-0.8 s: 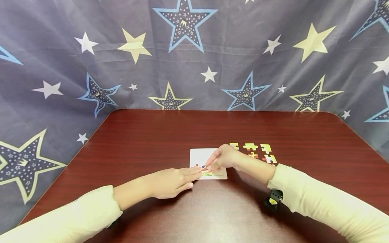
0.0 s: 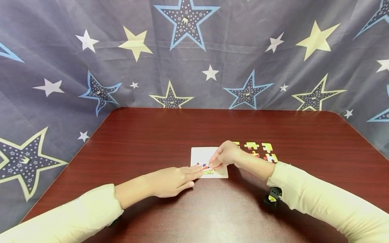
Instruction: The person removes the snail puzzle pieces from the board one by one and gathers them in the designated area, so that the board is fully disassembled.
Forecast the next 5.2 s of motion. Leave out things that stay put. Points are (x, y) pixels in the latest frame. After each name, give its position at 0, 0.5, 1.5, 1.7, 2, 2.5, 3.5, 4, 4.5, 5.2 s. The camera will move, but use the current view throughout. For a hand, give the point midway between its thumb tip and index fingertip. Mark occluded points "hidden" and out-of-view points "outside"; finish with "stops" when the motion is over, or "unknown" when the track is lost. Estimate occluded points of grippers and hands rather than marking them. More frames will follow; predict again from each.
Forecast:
red, purple and green puzzle piece: (208, 169) (209, 168) (236, 165) (244, 168) (255, 170) (257, 170) (261, 169) stops
right hand: (207, 165) (207, 163) (233, 160) (241, 163) (252, 167) (254, 168) (252, 161) (224, 161) (203, 170) (202, 171)

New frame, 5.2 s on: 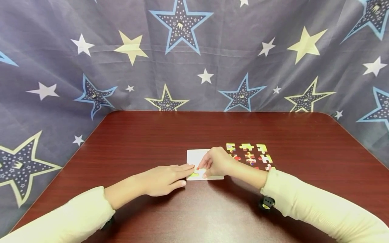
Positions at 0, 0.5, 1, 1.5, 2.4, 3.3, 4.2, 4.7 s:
yellow-green corner puzzle piece: (194, 173) (194, 173) (194, 172) (194, 172) (194, 172) (194, 172) (214, 168) (231, 170)
left hand: (187, 176) (185, 165) (188, 162) (188, 162) unknown
right hand: (199, 172) (199, 172) (198, 172) (195, 168) (192, 169) (191, 166) (210, 161) (225, 164)

